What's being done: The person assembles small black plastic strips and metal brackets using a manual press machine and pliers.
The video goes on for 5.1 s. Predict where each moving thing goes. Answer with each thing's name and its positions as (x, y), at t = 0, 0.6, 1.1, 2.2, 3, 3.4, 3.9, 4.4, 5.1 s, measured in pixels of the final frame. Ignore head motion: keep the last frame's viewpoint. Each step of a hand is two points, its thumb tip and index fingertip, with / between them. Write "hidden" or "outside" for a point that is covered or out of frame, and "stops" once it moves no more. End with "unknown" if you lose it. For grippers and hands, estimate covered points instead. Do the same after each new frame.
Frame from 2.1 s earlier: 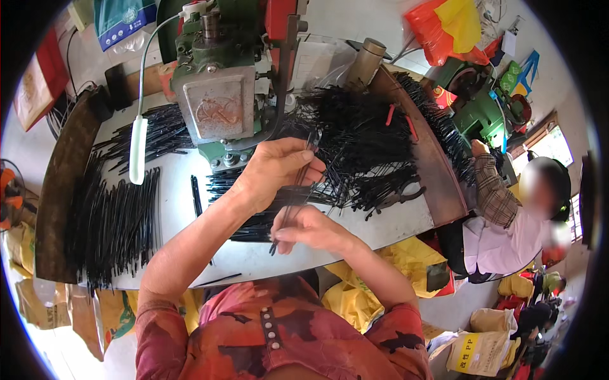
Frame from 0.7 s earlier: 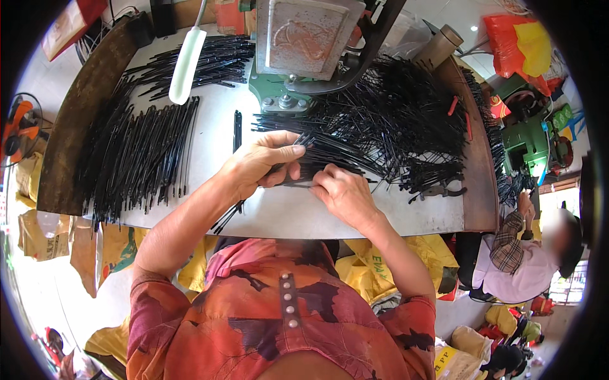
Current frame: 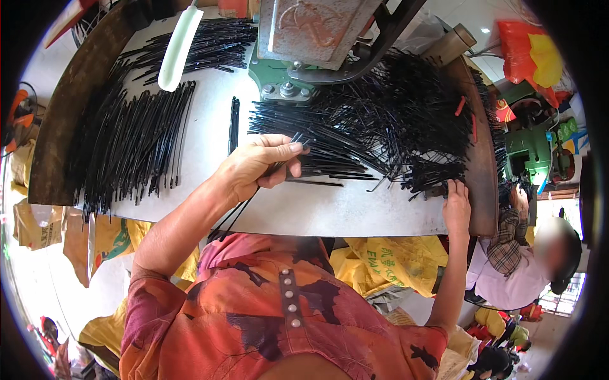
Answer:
dark metal pliers: (438, 192) (444, 194) (484, 204) (315, 169) (321, 178) (316, 172) (309, 171) stops
bunch of thin black ribs: (261, 182) (253, 184) (241, 191) hidden (223, 207) stops
left hand: (300, 145)/(300, 155) (293, 151)/(290, 157) (277, 161)/(278, 170) unknown
right hand: (450, 199)/(451, 183) (451, 204)/(455, 196) (465, 200)/(470, 178) (350, 162)/(337, 142) (350, 174)/(346, 167) (356, 167)/(343, 144) (353, 163)/(332, 135) (354, 166)/(333, 142) (352, 165)/(330, 143)

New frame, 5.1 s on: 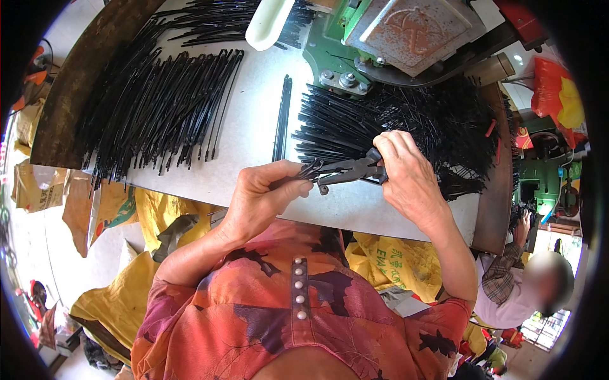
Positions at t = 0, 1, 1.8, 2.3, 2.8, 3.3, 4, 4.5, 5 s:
left hand: (306, 185)/(308, 183) (304, 184)/(303, 178) (299, 173)/(308, 177) (302, 179)/(310, 184) (303, 184)/(310, 185) (302, 190)/(309, 181) (301, 180)/(310, 174) (304, 183)/(311, 175) (304, 189)/(313, 189)
right hand: (397, 167)/(381, 142) (386, 160)/(380, 148) (392, 154)/(383, 129) (395, 165)/(383, 143) (401, 172)/(384, 150) (388, 173)/(384, 164) (400, 175)/(386, 142) (400, 168)/(390, 139) (407, 178)/(388, 148)

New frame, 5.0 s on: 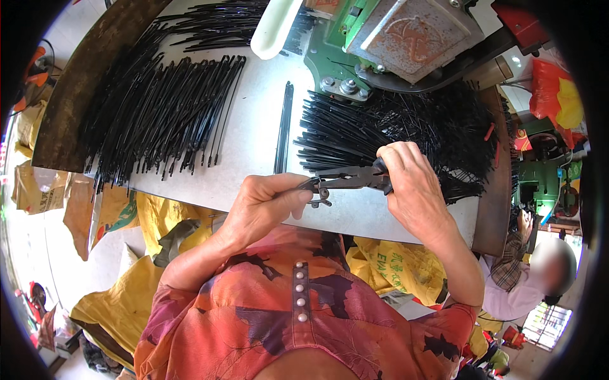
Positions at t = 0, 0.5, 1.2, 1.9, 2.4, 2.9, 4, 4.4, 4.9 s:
dark metal pliers: (367, 177) (371, 186) (374, 176) (440, 222) (455, 214) stops
bunch of thin black ribs: (266, 200) (267, 219) (254, 196) (312, 151) (439, 171) hidden hidden hidden hidden
left hand: (304, 197)/(313, 196) (318, 208)/(320, 202) (306, 182)/(313, 170) (346, 141)/(341, 150) (477, 144)/(472, 151) (339, 158)/(343, 145) (319, 139)/(330, 132) (356, 148)/(363, 143) (387, 162)/(383, 154)
right hand: (405, 184)/(387, 154) (384, 180)/(387, 174) (404, 175)/(394, 145) (447, 234)/(450, 219) (416, 205)/(417, 185) (469, 175)/(466, 169) (419, 134)/(418, 128) (447, 140)/(446, 138) (404, 116)/(404, 111)

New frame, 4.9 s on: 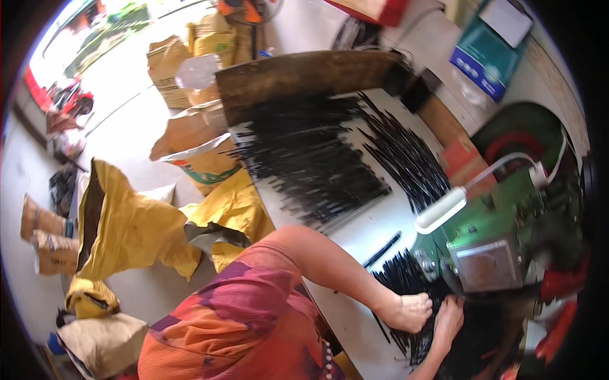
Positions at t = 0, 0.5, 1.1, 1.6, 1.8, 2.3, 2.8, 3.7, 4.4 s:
black plastic strip: hidden hidden hidden (427, 257) (429, 255) (421, 255) (427, 254) (417, 266) (364, 257)
black hinged rib with wire link: hidden hidden hidden (431, 274) (432, 273) (433, 273) (434, 271) (434, 268) (439, 288)
left hand: (410, 324)/(412, 317) (424, 312)/(430, 304) (389, 257)/(406, 253) (409, 250)/(415, 245) (414, 250)/(418, 246) (403, 250)/(409, 248) (409, 248)/(419, 245) (412, 273)/(412, 268) (382, 229)/(374, 227)
right hand: (446, 302)/(449, 298) (458, 302)/(461, 303) (440, 292)/(441, 291) (425, 275)/(423, 277) (426, 272)/(425, 275) (429, 275)/(427, 277) (429, 271)/(427, 273) (430, 268)/(425, 274) (446, 289)/(439, 288)

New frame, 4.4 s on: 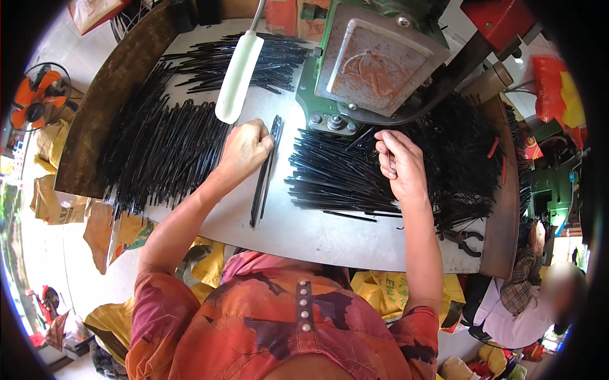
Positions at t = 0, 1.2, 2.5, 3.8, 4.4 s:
black plastic strip: (260, 186) (260, 204) stops
black plastic strip: hidden (312, 126) (301, 138) (313, 110) (313, 113)
black hinged rib with wire link: (377, 139) (368, 128) (348, 157) (368, 122) (371, 124)
left hand: (269, 139)/(261, 143) (314, 128)/(317, 118) (297, 146)/(290, 155) (322, 109)/(326, 121) (322, 111)/(326, 122)
right hand: (385, 134)/(378, 137) (365, 123)/(361, 118) (350, 148)/(352, 151) (377, 121)/(367, 117) (375, 122)/(366, 119)

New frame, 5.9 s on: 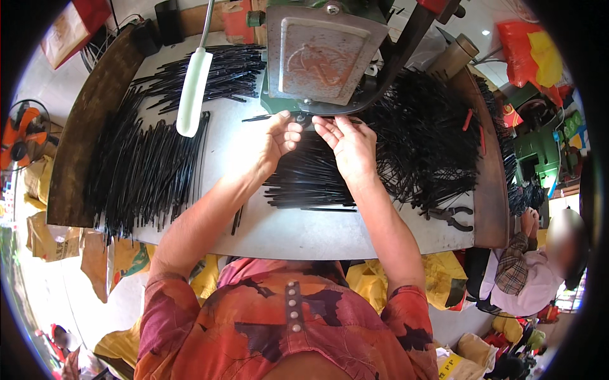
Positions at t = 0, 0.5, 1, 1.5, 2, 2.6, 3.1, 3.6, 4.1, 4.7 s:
black plastic strip: (276, 116) (274, 116) (274, 125) (280, 146) (279, 143) (281, 142) (281, 142) (282, 141) stops
black hinged rib with wire link: (335, 116) (330, 120) (308, 145) (277, 180) (271, 177) (274, 177) (274, 177) (281, 176) (282, 173) (273, 173)
thin black rod: hidden hidden hidden hidden (350, 180) (346, 176) (347, 179) (318, 185) (303, 185) (291, 180)
left hand: (286, 113)/(292, 120) (280, 110)/(284, 117) (282, 121)/(286, 122) (294, 138)/(291, 136) (293, 139)/(295, 130) (294, 136)/(296, 127) (294, 137)/(295, 131) (298, 140)/(293, 148) (299, 135)/(291, 143) (296, 131)/(288, 141)
right hand: (341, 114)/(332, 115) (340, 115)/(330, 117) (424, 164)/(425, 159) (324, 135)/(321, 132) (314, 124)/(310, 129) (314, 121)/(310, 128) (313, 122)/(309, 130) (310, 128)/(307, 133) (307, 123)/(304, 133) (329, 125)/(325, 135)

